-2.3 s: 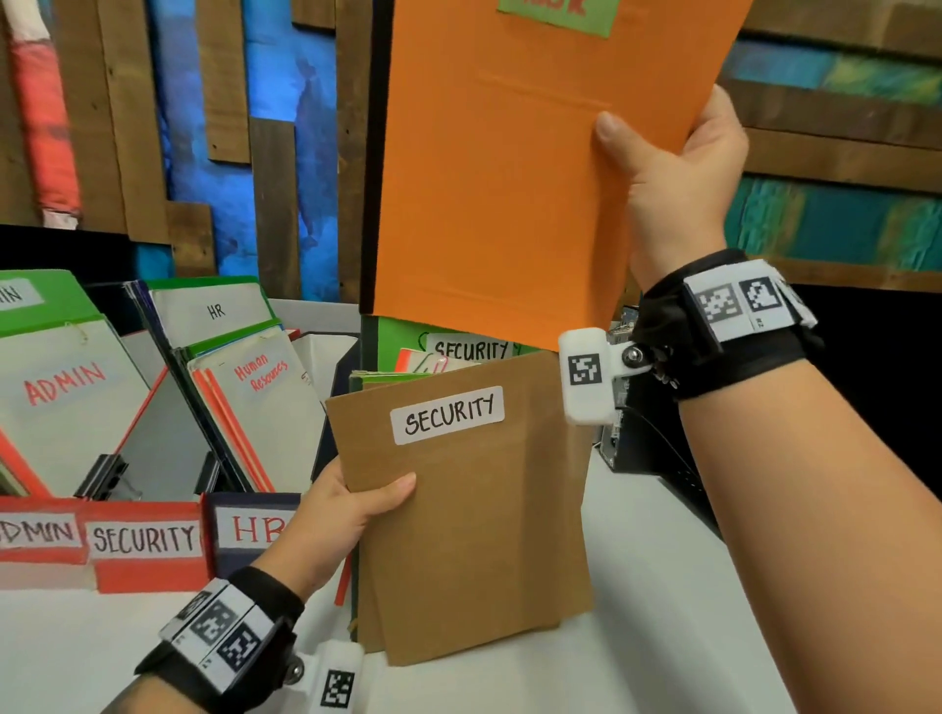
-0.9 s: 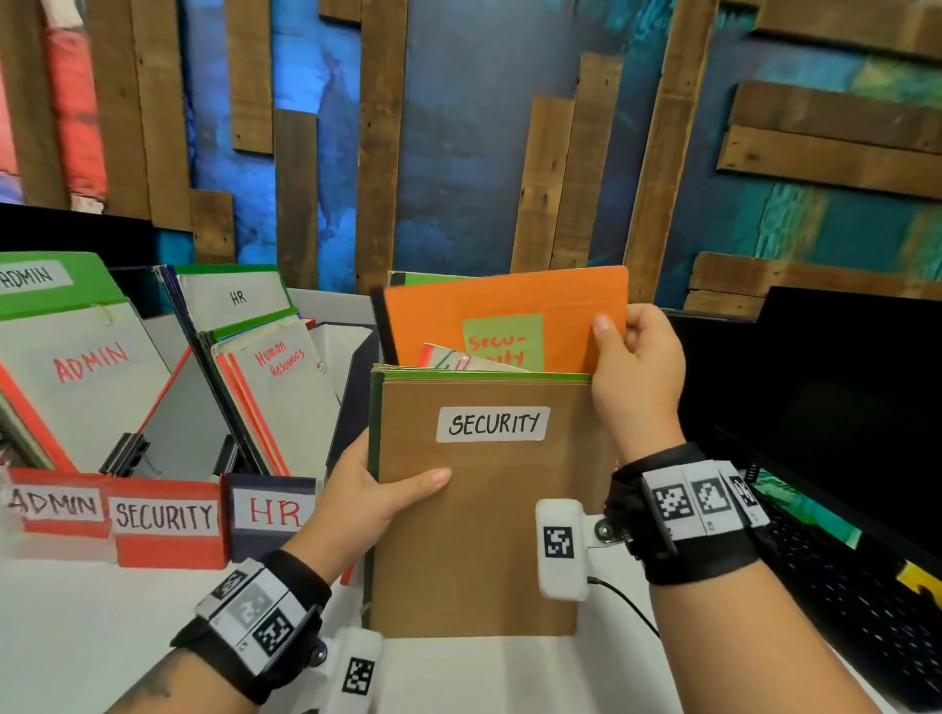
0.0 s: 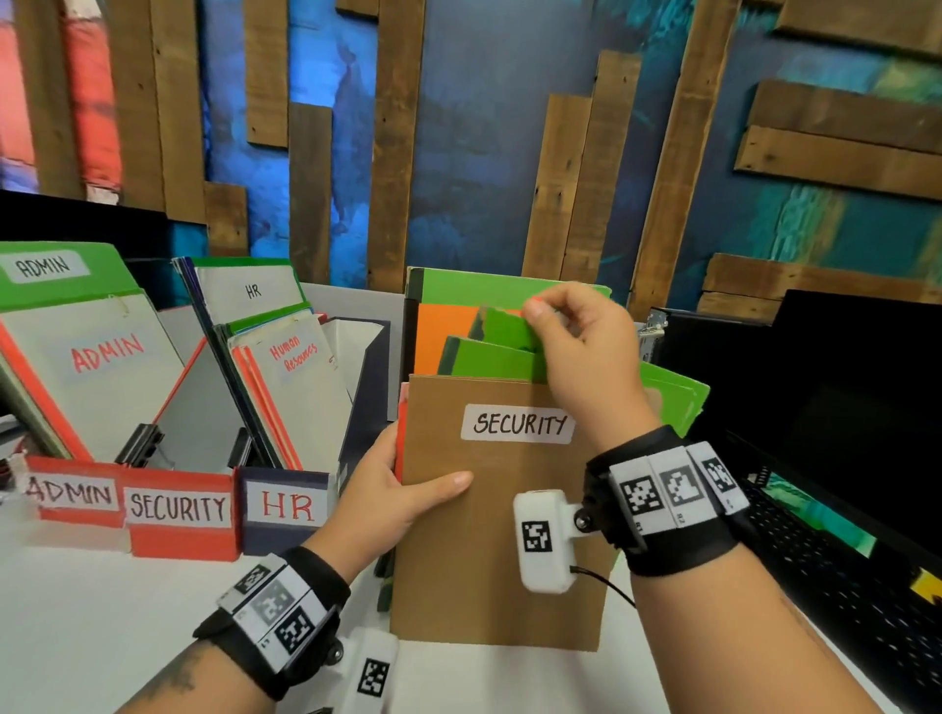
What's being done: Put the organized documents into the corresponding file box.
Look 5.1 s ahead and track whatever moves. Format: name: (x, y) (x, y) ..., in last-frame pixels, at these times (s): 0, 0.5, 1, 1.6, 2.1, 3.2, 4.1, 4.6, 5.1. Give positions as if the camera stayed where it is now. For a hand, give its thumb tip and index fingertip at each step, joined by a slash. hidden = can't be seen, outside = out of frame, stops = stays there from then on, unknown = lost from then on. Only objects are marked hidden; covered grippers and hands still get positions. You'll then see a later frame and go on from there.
stack of security folders: (497, 478) (503, 479) (497, 470) (491, 467) (497, 464) (472, 427) (461, 458) (462, 462) (469, 461)
orange folder: (446, 336) (465, 331) (477, 342) (474, 340) (500, 340) (497, 329) (486, 337) (491, 339) (500, 337)
white security document numbered 1: hidden hidden hidden (571, 338) (741, 338) (481, 510) (479, 527) stops
left hand: (464, 480)/(439, 421) (469, 477)/(444, 424) (447, 449)/(454, 430) (443, 441)/(454, 428) (444, 441)/(456, 427) (429, 436)/(449, 428) (436, 438)/(460, 418) (435, 433)/(461, 422) (433, 436)/(462, 429)
right hand: (527, 297)/(523, 315) (496, 335)/(505, 344) (495, 338)/(497, 348) (495, 326)/(555, 322) (567, 315)/(599, 280) (422, 436)/(465, 366) (456, 419)/(479, 365) (453, 417)/(478, 367) (445, 415)/(483, 398)

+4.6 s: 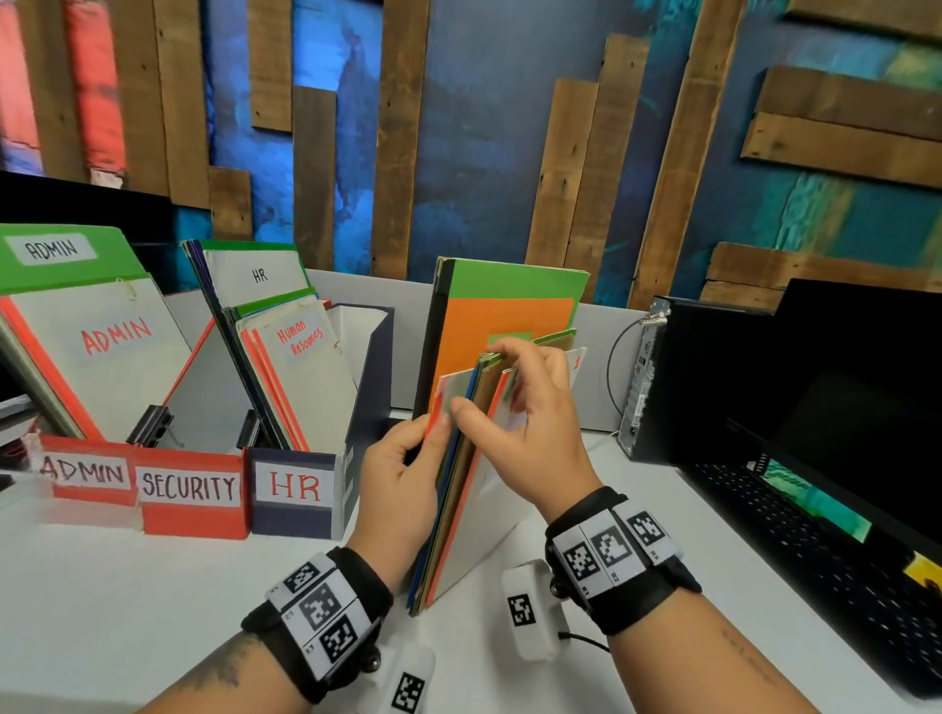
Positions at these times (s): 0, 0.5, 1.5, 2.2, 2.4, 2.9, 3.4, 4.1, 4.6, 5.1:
stack of security folders: (468, 442) (475, 442) (480, 442) (481, 424) (479, 425) (475, 420) (499, 440) (517, 450) (510, 444) (484, 379)
orange folder: (497, 322) (506, 320) (440, 330) (469, 315) (471, 314) (482, 312) (499, 316) (527, 324) (527, 328) (504, 331)
white security document numbered 1: (486, 504) (485, 501) (494, 479) (483, 469) (483, 469) (446, 464) hidden hidden hidden hidden
white security document numbered 2: (452, 392) (455, 390) (520, 308) (704, 235) (732, 232) (518, 474) (498, 475) (512, 492) (508, 484) (489, 417)
left hand: (442, 414)/(467, 404) (439, 417)/(468, 411) (482, 457)/(435, 386) (448, 433)/(430, 408) (446, 432)/(428, 412) (463, 437)/(431, 402) (427, 424)/(418, 402) (476, 458)/(398, 378) (484, 481)/(420, 389) (461, 487)/(467, 414)
right hand: (459, 398)/(484, 350) (452, 397)/(489, 380) (471, 293)/(544, 277) (544, 309)/(547, 295) (568, 302)/(561, 298) (464, 408)/(502, 382) (523, 378)/(606, 359) (553, 405)/(602, 394) (541, 392)/(571, 384) (507, 381)/(481, 376)

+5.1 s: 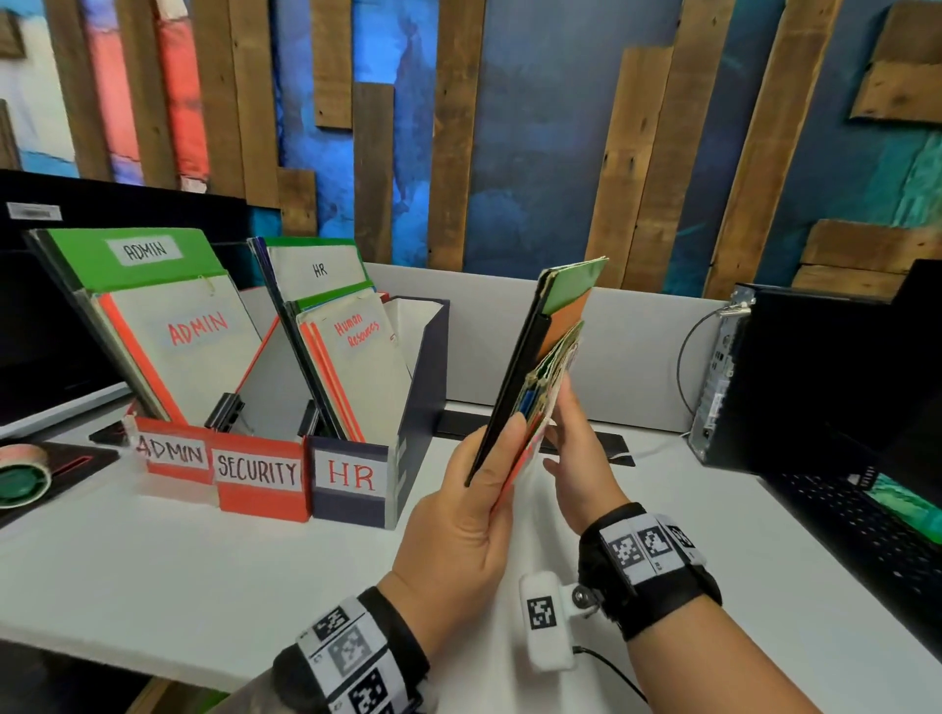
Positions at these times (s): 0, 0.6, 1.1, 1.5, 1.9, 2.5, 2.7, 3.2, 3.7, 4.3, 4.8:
stack of security folders: (537, 375) (479, 416) (376, 335) (66, 238) outside outside (64, 255) (226, 307) (253, 341) (245, 320) (245, 320)
orange folder: (559, 324) (482, 304) (352, 210) outside outside outside outside (195, 217) (227, 266) (245, 256) (245, 256)
white security document numbered 2: (542, 415) (476, 459) (400, 391) (119, 260) (17, 281) outside (131, 278) (245, 334) (275, 358) (261, 333) (261, 333)
stack of HR folders: (341, 346) (341, 346) (341, 346) (341, 346) (341, 346) (341, 346) (341, 346) (341, 346) (341, 346) (345, 330) (380, 323)
left hand: (510, 489)/(516, 413) (458, 474)/(400, 394) (363, 412)/(351, 384) (69, 289)/(121, 297) (22, 319)/(51, 325) (25, 284)/outside (138, 302)/(104, 305) (252, 344)/(240, 343) (279, 392)/(240, 384) (356, 377)/(323, 361) (376, 369)/(376, 374)
right hand: (562, 377)/(535, 371) (526, 354)/(536, 377) (407, 349)/(474, 299) (268, 346)/(315, 329) (211, 375)/(240, 398) (283, 502)/(260, 436) (279, 500)/(262, 438) (266, 502)/(280, 453) (256, 494)/(279, 450) (339, 404)/(353, 420) (338, 454)/(387, 466)

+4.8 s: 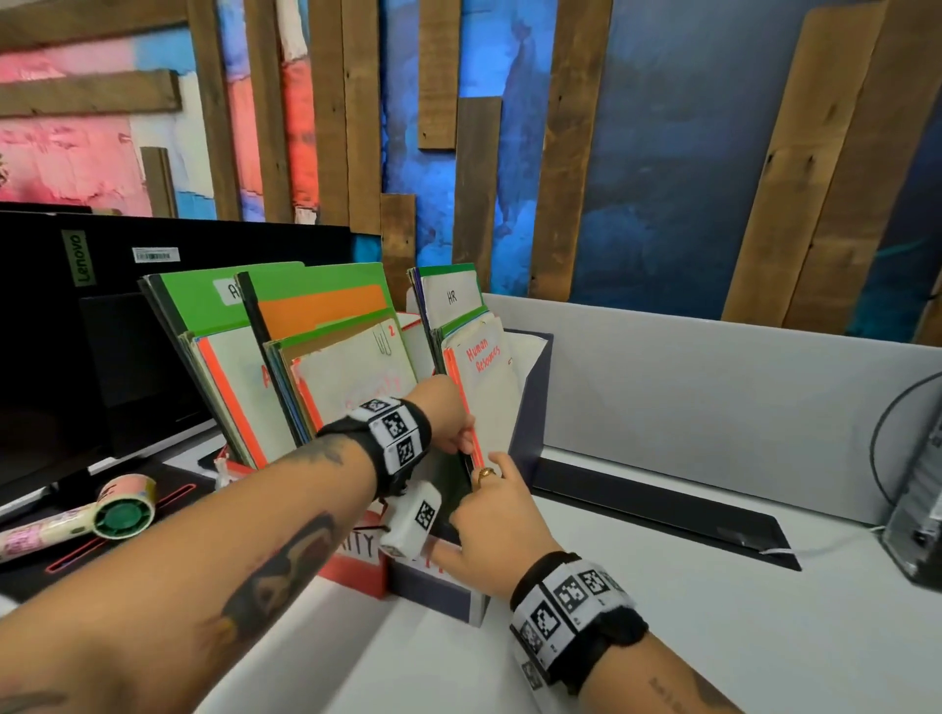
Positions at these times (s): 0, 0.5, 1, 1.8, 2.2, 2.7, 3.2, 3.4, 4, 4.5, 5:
stack of security folders: (336, 368) (336, 368) (336, 368) (336, 368) (336, 368) (350, 392) (357, 379) (360, 378) (381, 352) (394, 348) (392, 335)
orange folder: (324, 309) (324, 309) (324, 309) (324, 309) (324, 309) (303, 313) (315, 307) (325, 305) (384, 290) stops
white security document numbered 2: (353, 375) (353, 375) (353, 375) (353, 375) (353, 375) (372, 407) (392, 394) (393, 393) (414, 344) (410, 345) (409, 332)
left hand: (466, 422)/(466, 427) (490, 390)/(464, 400) (471, 377)/(462, 369) (474, 407)/(472, 400) (403, 395)/(406, 370) (323, 464)/(364, 416) (346, 478)/(364, 448) (319, 472)/(337, 437) (384, 446)/(394, 413) (389, 412)/(401, 411) (412, 412)/(395, 397)
right hand: (418, 533)/(474, 548) (435, 545)/(477, 548) (433, 542)/(477, 550) (431, 543)/(477, 551) (415, 534)/(461, 525) (372, 538)/(373, 483) (375, 534)/(380, 492) (376, 532)/(376, 491) stops

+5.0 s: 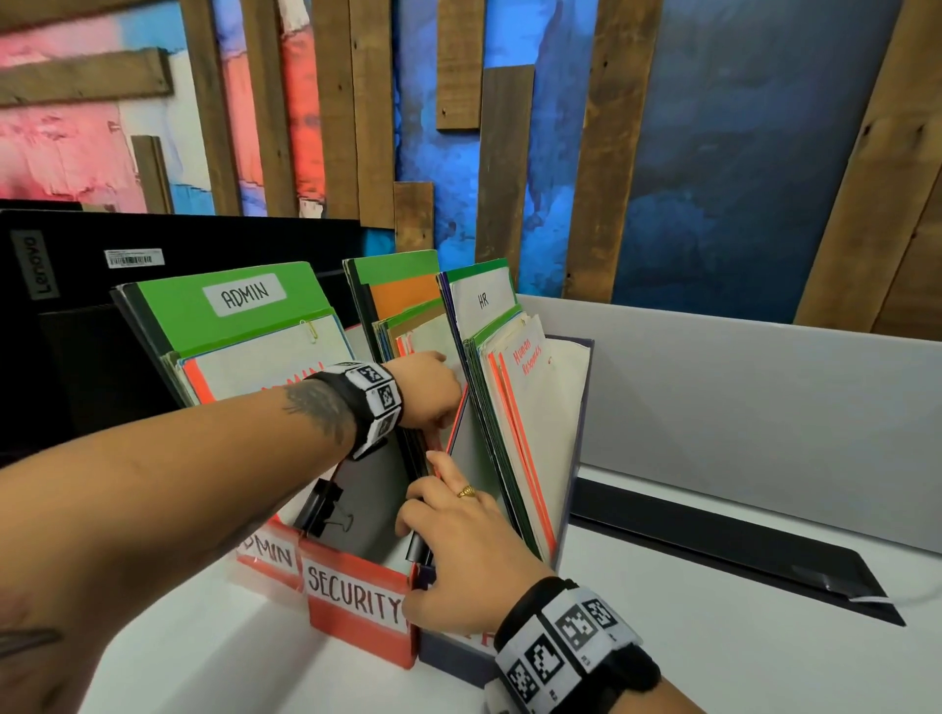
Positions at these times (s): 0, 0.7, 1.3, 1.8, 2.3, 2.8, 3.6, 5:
stack of security folders: (412, 346) (416, 352) (421, 367) (419, 376) stops
white security document numbered 2: (431, 342) (433, 352) (440, 375) (437, 383) stops
stack of admin folders: (250, 361) (250, 361) (250, 361) (268, 389) (305, 379) (342, 351) (336, 338) (323, 313)
left hand: (437, 438)/(418, 420) (431, 422)/(415, 425) (391, 441)/(411, 421) (196, 467)/(242, 433) (252, 419)/(264, 420) (305, 403)/(315, 397) (351, 417)/(350, 401) (355, 384)/(338, 364)
right hand: (406, 592)/(406, 538) (408, 592)/(409, 542) (402, 595)/(404, 543) (310, 579)/(329, 480) (313, 586)/(335, 502) (304, 596)/(335, 514) (298, 600)/(328, 510) (289, 575)/(329, 500)

